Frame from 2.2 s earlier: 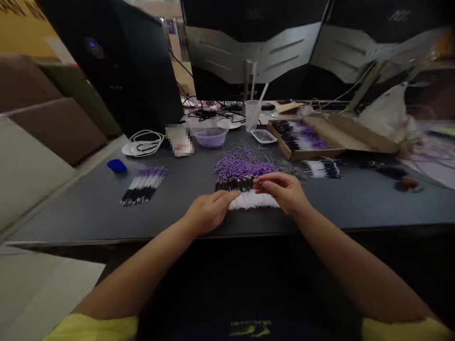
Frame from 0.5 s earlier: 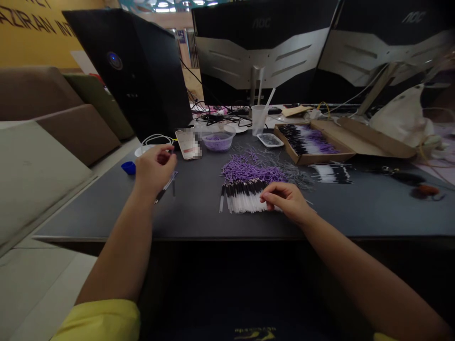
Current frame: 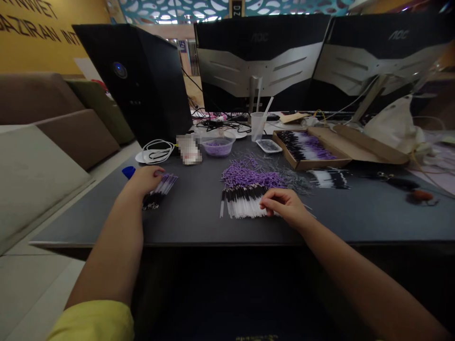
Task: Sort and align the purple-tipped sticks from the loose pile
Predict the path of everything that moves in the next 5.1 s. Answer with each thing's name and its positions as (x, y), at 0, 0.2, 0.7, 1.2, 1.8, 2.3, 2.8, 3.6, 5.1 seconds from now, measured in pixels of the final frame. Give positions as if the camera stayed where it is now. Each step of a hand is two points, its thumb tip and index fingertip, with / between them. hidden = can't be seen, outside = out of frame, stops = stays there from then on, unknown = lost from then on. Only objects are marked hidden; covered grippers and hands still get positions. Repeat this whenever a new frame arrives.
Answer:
clear pen refill with black end: (222, 205) (222, 205) (222, 205) (222, 205) (221, 197) (222, 198) (223, 199) (224, 189) (234, 202)
purple-tipped stick: hidden hidden hidden hidden hidden hidden (276, 180) (267, 183) (246, 202)
left hand: (164, 175)/(165, 172) (162, 175)/(163, 167) (205, 187)/(206, 186) (221, 201)/(215, 206) (218, 202)/(214, 205) (217, 203)/(214, 206) (220, 197)/(218, 200) (228, 194)/(230, 190) (236, 209)/(237, 210)
right hand: (262, 201)/(263, 206) (261, 202)/(262, 207) (267, 196)/(268, 201) (282, 179)/(281, 180) (280, 180)/(280, 181) (279, 182)/(275, 178) (278, 183)/(273, 182) (272, 178)/(271, 180) (258, 200)/(258, 201)

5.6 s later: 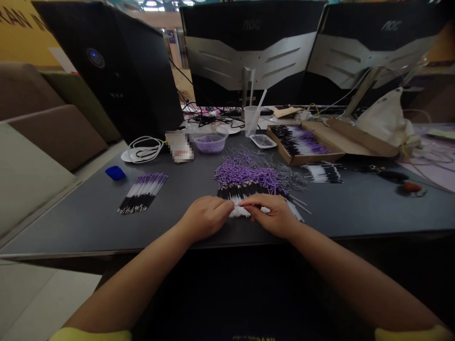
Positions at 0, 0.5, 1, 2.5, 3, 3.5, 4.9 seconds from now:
clear pen refill with black end: (229, 203) (229, 201) (222, 197) (236, 199) (236, 200) (235, 199) hidden
purple-tipped stick: (238, 204) (236, 203) (238, 202) (246, 196) (247, 196) (246, 196) hidden
left hand: (230, 210)/(231, 208) (226, 207)/(232, 206) (224, 202)/(229, 198) (227, 209)/(239, 199) (227, 209)/(239, 200) (230, 209)/(238, 199) (157, 171)/(158, 168)
right hand: (246, 208)/(237, 206) (244, 209)/(235, 205) (293, 189)/(290, 189) (262, 188)/(263, 185) (262, 189)/(263, 187) (259, 190)/(257, 189) (254, 196)/(255, 200)

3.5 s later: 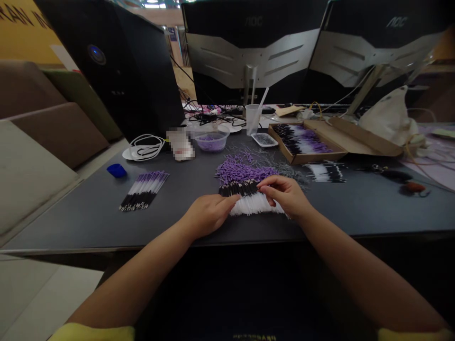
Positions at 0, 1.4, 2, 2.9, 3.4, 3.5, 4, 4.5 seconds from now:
clear pen refill with black end: hidden (215, 203) (215, 203) (217, 194) (216, 194) (216, 194) (218, 194) (224, 191)
purple-tipped stick: hidden hidden hidden hidden hidden hidden (272, 173) (267, 183)
left hand: (231, 207)/(239, 197) (158, 168)/(159, 166) (164, 171)/(163, 168) (216, 203)/(211, 207) (214, 201)/(211, 205) (214, 200)/(211, 204) (219, 197)/(217, 201) (223, 195)/(228, 188)
right hand: (260, 188)/(258, 188) (255, 195)/(256, 198) (256, 194)/(256, 198) (270, 184)/(270, 182) (275, 182)/(274, 184) (275, 181)/(274, 184) (275, 177)/(268, 174) (267, 182)/(273, 179)

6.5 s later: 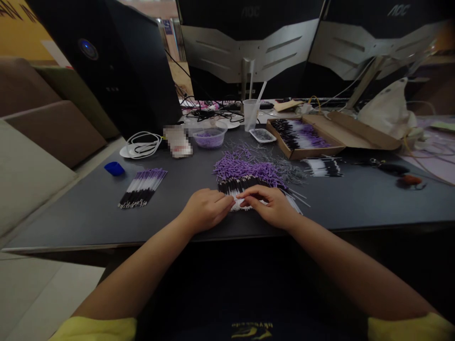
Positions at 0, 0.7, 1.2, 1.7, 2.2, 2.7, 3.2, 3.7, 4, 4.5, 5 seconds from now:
clear pen refill with black end: (229, 199) (228, 200) (228, 199) (230, 194) (226, 195) (214, 187) (236, 199) (238, 192) stops
purple-tipped stick: (238, 198) (236, 200) (236, 200) (243, 193) (241, 197) (235, 203) (245, 198) (248, 190) (247, 190) (246, 189) (245, 193)
left hand: (232, 204)/(230, 202) (231, 205)/(229, 207) (229, 205)/(229, 207) (228, 201)/(236, 194) (227, 200)/(232, 196) (226, 202)/(235, 196) (232, 207)/(242, 201) (232, 204)/(241, 192) (230, 205)/(242, 192) (233, 205)/(241, 189) (233, 203)/(238, 194)
right hand: (246, 199)/(240, 197) (244, 202)/(235, 200) (243, 202)/(235, 201) (262, 183)/(259, 187) (307, 186)/(303, 188) (267, 179)/(261, 177) (260, 179)/(261, 178) (264, 175)/(262, 174) (261, 178)/(260, 177) (255, 187)/(253, 185) (254, 187)/(251, 186)

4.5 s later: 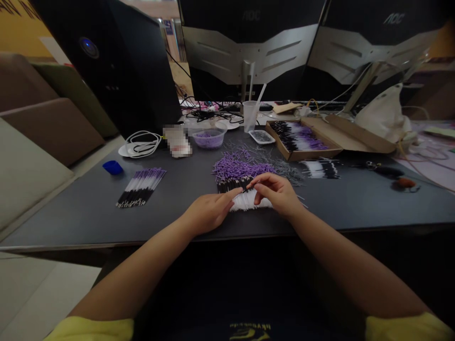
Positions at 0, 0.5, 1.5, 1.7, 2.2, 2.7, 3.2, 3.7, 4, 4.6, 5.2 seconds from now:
left hand: (232, 205)/(241, 190) (232, 203)/(237, 195) (211, 179)/(206, 175) (203, 173)/(198, 169) (145, 153)/(148, 146) unknown
right hand: (254, 187)/(252, 185) (253, 188)/(250, 186) (248, 202)/(250, 205) (249, 199)/(249, 203) (249, 198)/(250, 204) (250, 200)/(250, 206) (267, 177)/(266, 183) (274, 181)/(279, 185) (276, 186)/(278, 189) (275, 183)/(276, 186) (270, 181)/(271, 181)

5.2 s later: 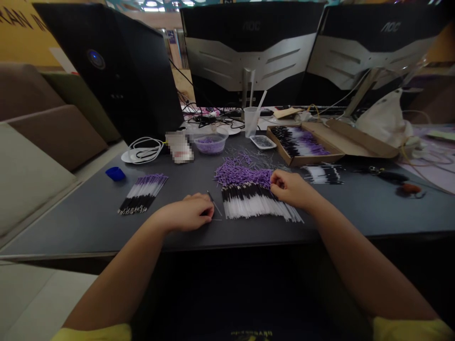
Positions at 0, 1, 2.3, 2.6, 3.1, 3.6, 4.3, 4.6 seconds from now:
clear pen refill with black end: (215, 205) (229, 193) (221, 200) (221, 201) (222, 198) (223, 193) (223, 201) (224, 201)
purple-tipped stick: (272, 183) (255, 197) (242, 205) (241, 205) (237, 200) (238, 198) (245, 209) (245, 210)
left hand: (209, 219)/(208, 222) (225, 197)/(230, 193) (238, 212)/(241, 210) (236, 211)/(238, 211) (234, 207)/(233, 207) (228, 200)/(233, 197) (233, 208)/(237, 203) (234, 209)/(238, 203)
right hand: (272, 187)/(273, 187) (257, 193)/(263, 190) (250, 201)/(251, 199) (247, 204)/(244, 204) (245, 204)/(238, 203) (275, 184)/(270, 184) (301, 189)/(298, 191) (298, 183)/(295, 184)

